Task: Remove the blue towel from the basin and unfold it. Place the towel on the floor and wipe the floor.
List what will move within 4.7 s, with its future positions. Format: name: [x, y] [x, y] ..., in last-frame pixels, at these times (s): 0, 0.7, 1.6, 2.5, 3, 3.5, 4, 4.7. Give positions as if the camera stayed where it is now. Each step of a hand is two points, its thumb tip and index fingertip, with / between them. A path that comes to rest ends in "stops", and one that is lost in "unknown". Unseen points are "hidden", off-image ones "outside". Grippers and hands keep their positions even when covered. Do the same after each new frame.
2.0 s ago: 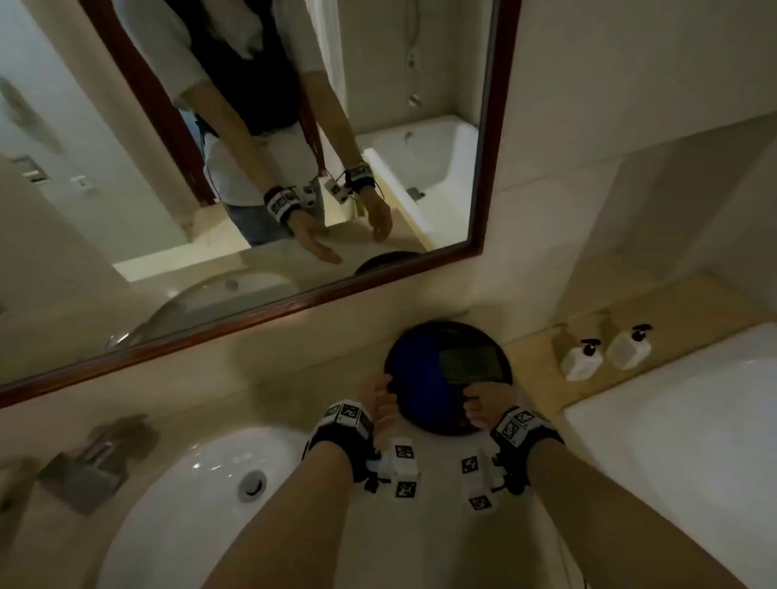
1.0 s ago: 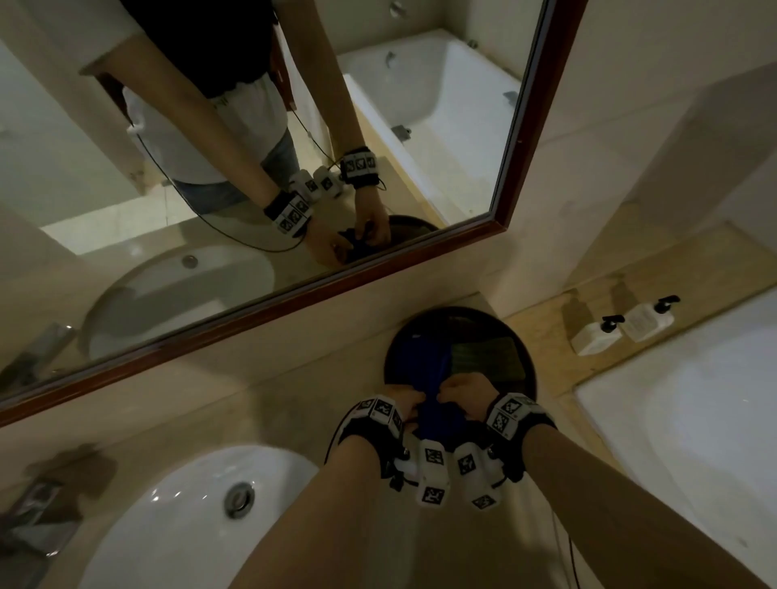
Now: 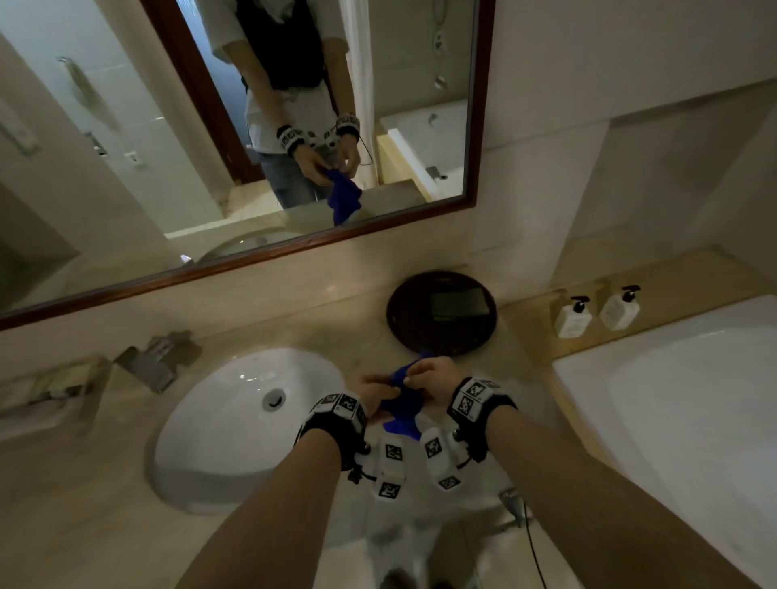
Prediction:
blue towel: [406, 401] [377, 552] outside outside outside outside outside outside
left hand: [398, 397]/[399, 385] [332, 538]/[361, 522] outside outside outside outside outside outside
right hand: [406, 386]/[404, 381] [417, 545]/[445, 478] outside outside outside outside outside outside

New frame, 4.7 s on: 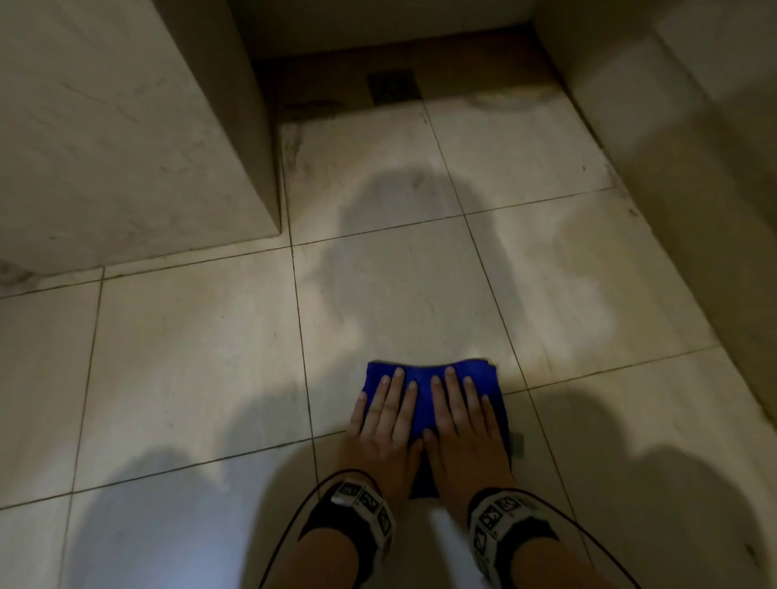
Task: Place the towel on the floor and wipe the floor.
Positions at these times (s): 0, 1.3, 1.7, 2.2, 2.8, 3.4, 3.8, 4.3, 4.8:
blue towel: [429, 419] [456, 467] [451, 473] [439, 478] [460, 342] [431, 418] [431, 403] [421, 354] [423, 449]
left hand: [417, 443]/[406, 394] [407, 469]/[397, 465] [415, 478]/[417, 473] [373, 477]/[374, 464] [345, 312]/[350, 310] [372, 472]/[365, 453] [413, 396]/[399, 347] [399, 352]/[372, 309] [394, 453]/[363, 416]
right hand: [430, 436]/[439, 388] [409, 516]/[423, 477] [425, 463]/[424, 452] [482, 450]/[469, 447] [572, 322]/[558, 317] [504, 444]/[500, 440] [460, 394]/[466, 353] [445, 351]/[463, 311] [454, 447]/[463, 412]

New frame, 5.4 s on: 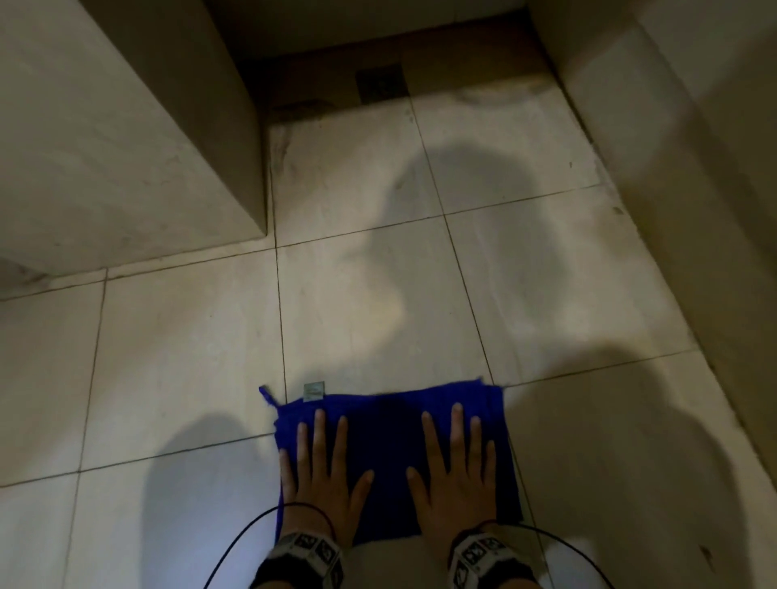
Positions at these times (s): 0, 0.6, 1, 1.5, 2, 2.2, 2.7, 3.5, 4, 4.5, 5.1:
blue towel: [392, 461] [383, 430] [406, 360] [468, 297] [542, 269] [538, 267] [540, 256] [476, 258] [544, 248] [472, 242] [427, 252]
left hand: [366, 459]/[337, 416] [373, 427]/[338, 388] [401, 359]/[377, 316] [464, 289]/[438, 252] [535, 256]/[508, 221] [534, 267]/[507, 228] [543, 261]/[511, 236] [474, 260]/[451, 222] [538, 246]/[512, 208] [468, 241]/[438, 206] [427, 250]/[397, 220]
right hand: [414, 456]/[432, 419] [395, 417]/[413, 384] [417, 361]/[437, 342] [479, 297]/[497, 262] [555, 267]/[585, 238] [555, 251]/[589, 219] [556, 244]/[593, 207] [490, 230]/[509, 204] [571, 231]/[594, 204] [483, 223]/[507, 193] [438, 240]/[445, 208]

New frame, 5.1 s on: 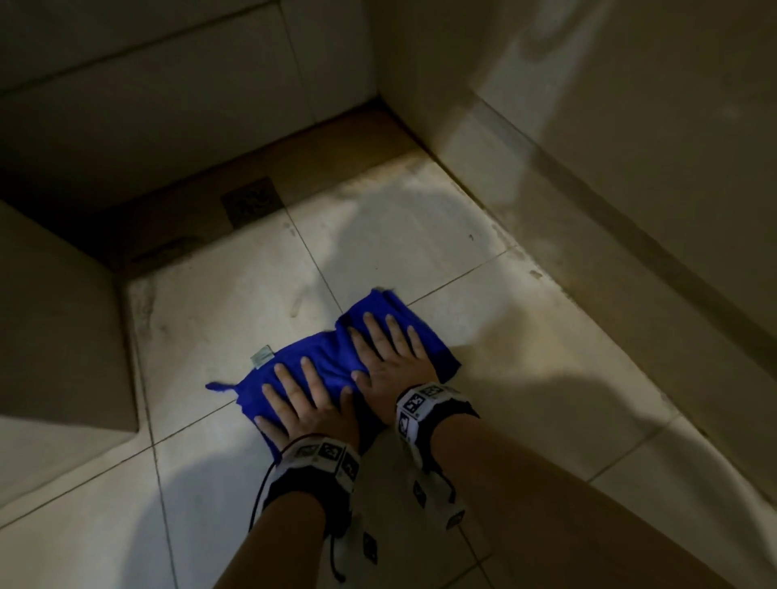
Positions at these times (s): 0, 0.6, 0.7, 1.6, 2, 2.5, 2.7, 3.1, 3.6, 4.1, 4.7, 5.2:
blue towel: [347, 386] [502, 348] [501, 349] [340, 444] [352, 499] [478, 496] [503, 475] [503, 464] [527, 422] [562, 451] [570, 452] [574, 460]
left hand: [346, 384]/[300, 358] [498, 345]/[458, 308] [497, 347]/[458, 309] [321, 454]/[274, 423] [351, 507]/[326, 487] [487, 503]/[426, 451] [491, 469]/[441, 422] [504, 472]/[444, 417] [528, 425]/[488, 365] [563, 456]/[511, 392] [569, 454]/[516, 387] [574, 472]/[527, 398]
right hand: [355, 369]/[353, 326] [504, 328]/[522, 289] [503, 329]/[520, 288] [347, 431]/[375, 387] [357, 493]/[369, 438] [491, 466]/[509, 412] [525, 449]/[547, 397] [511, 442]/[536, 390] [535, 404]/[545, 359] [581, 431]/[625, 398] [594, 430]/[641, 395] [598, 438]/[645, 402]

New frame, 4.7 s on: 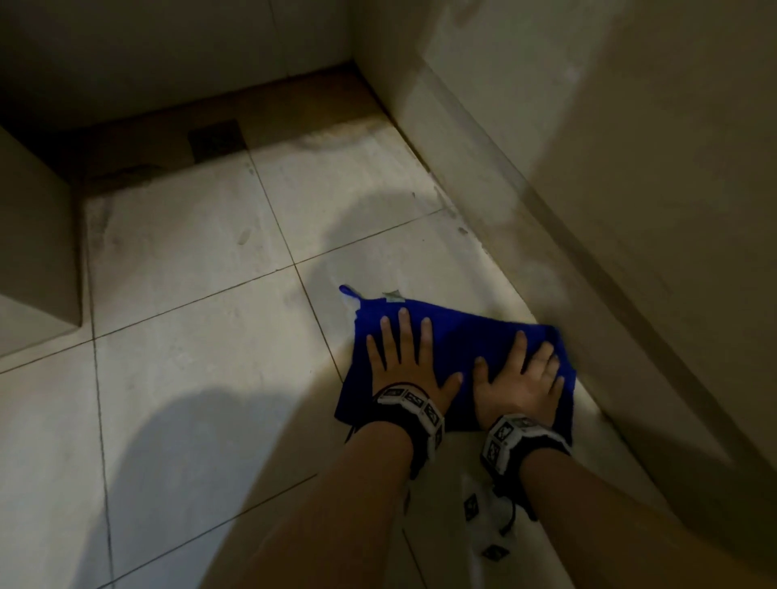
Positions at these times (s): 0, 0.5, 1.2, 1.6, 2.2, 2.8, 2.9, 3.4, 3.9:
blue towel: [461, 373] [464, 380] [443, 385] [324, 404] [233, 396] [181, 355] [160, 361] [91, 380] [99, 384]
left hand: [459, 373]/[425, 317] [461, 388]/[433, 327] [440, 393]/[409, 336] [327, 409]/[280, 364] [206, 402]/[173, 366] [152, 364]/[117, 337] [129, 369]/[92, 343] [59, 388]/[14, 365] [69, 388]/[23, 365]
right hand: [482, 356]/[525, 332] [485, 364]/[528, 338] [448, 362]/[480, 329] [328, 385]/[359, 338] [228, 379]/[260, 328] [176, 333]/[203, 289] [155, 341]/[182, 294] [82, 368]/[112, 315] [96, 372]/[113, 322]

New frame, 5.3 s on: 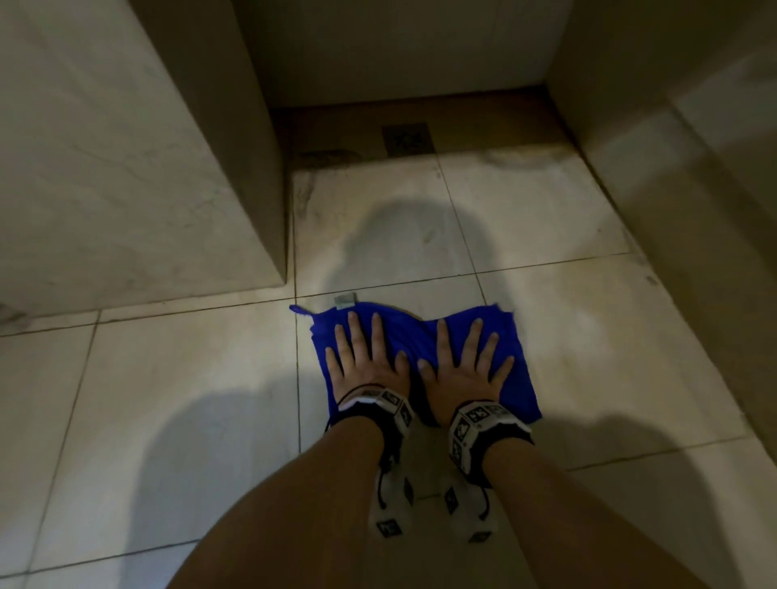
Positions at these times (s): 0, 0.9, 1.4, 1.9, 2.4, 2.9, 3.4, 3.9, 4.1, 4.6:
blue towel: [421, 367] [363, 368] [371, 395] [377, 349] [372, 333] [377, 378] [374, 359] [364, 338] [368, 350] [397, 436]
left hand: [401, 350]/[372, 313] [352, 371]/[318, 339] [373, 401]/[333, 362] [362, 343]/[339, 307] [355, 328]/[330, 295] [366, 384]/[338, 346] [358, 359]/[332, 323] [342, 324]/[320, 293] [352, 351]/[326, 320] [387, 434]/[354, 394]
right hand: [420, 360]/[444, 321] [363, 360]/[370, 315] [366, 392]/[376, 339] [371, 344]/[381, 304] [365, 330]/[377, 290] [372, 374]/[381, 330] [366, 355]/[379, 315] [345, 333]/[369, 295] [353, 349]/[370, 306] [390, 439]/[400, 392]

